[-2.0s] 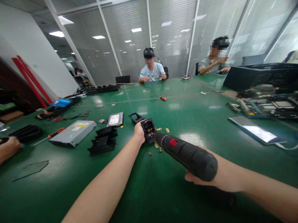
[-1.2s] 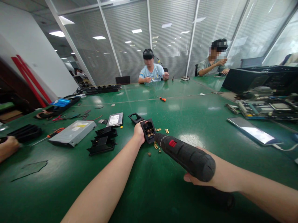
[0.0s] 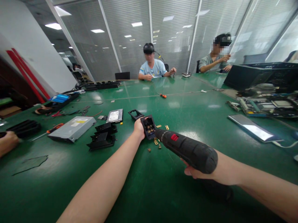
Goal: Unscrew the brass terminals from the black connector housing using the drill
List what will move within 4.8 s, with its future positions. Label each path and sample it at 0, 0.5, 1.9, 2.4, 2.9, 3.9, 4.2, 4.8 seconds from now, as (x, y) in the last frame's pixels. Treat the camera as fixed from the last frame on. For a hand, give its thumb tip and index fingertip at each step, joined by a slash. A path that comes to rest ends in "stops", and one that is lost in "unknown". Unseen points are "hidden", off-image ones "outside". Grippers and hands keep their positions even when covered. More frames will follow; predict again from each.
right hand: (184, 175)/(190, 167) (184, 175)/(193, 168) (184, 175)/(191, 168) (184, 175)/(189, 166) (184, 174)/(189, 165) (187, 172)/(178, 159) (188, 165)/(182, 155) (188, 167)/(177, 145)

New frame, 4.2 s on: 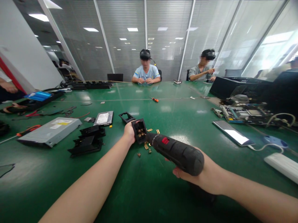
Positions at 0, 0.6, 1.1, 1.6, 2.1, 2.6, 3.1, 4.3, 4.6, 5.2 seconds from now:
right hand: (176, 171)/(171, 160) (176, 173)/(167, 150) (175, 170)/(168, 151) (175, 172)/(168, 153) (175, 170)/(170, 154) (175, 172)/(166, 150) (174, 171)/(167, 151) (174, 171)/(168, 153) (174, 173)/(167, 154) (174, 172)/(168, 157)

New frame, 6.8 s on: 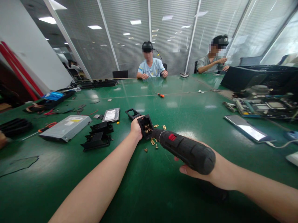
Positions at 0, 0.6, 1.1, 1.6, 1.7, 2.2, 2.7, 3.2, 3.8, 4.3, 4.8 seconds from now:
black and red cordless drill: (185, 151) (190, 146) (192, 152) (190, 153) (190, 153) (189, 152) stops
right hand: (179, 169)/(173, 149) (184, 173)/(175, 154) (183, 181)/(177, 169) unknown

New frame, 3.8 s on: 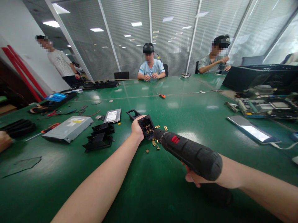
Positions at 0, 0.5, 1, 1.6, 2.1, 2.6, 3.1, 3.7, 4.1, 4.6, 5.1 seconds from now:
black and red cordless drill: (189, 155) (189, 154) (190, 153) (188, 154) (188, 155) (189, 150) (187, 152) (182, 166) (187, 169) stops
right hand: (188, 187)/(197, 181) (186, 186)/(195, 180) (186, 186)/(195, 179) (187, 187)/(195, 181) (185, 188)/(192, 176) (181, 165)/(180, 156) (181, 165)/(183, 164) (186, 178)/(170, 149) (189, 180)/(173, 158) (188, 179)/(172, 154) (188, 180)/(171, 154)

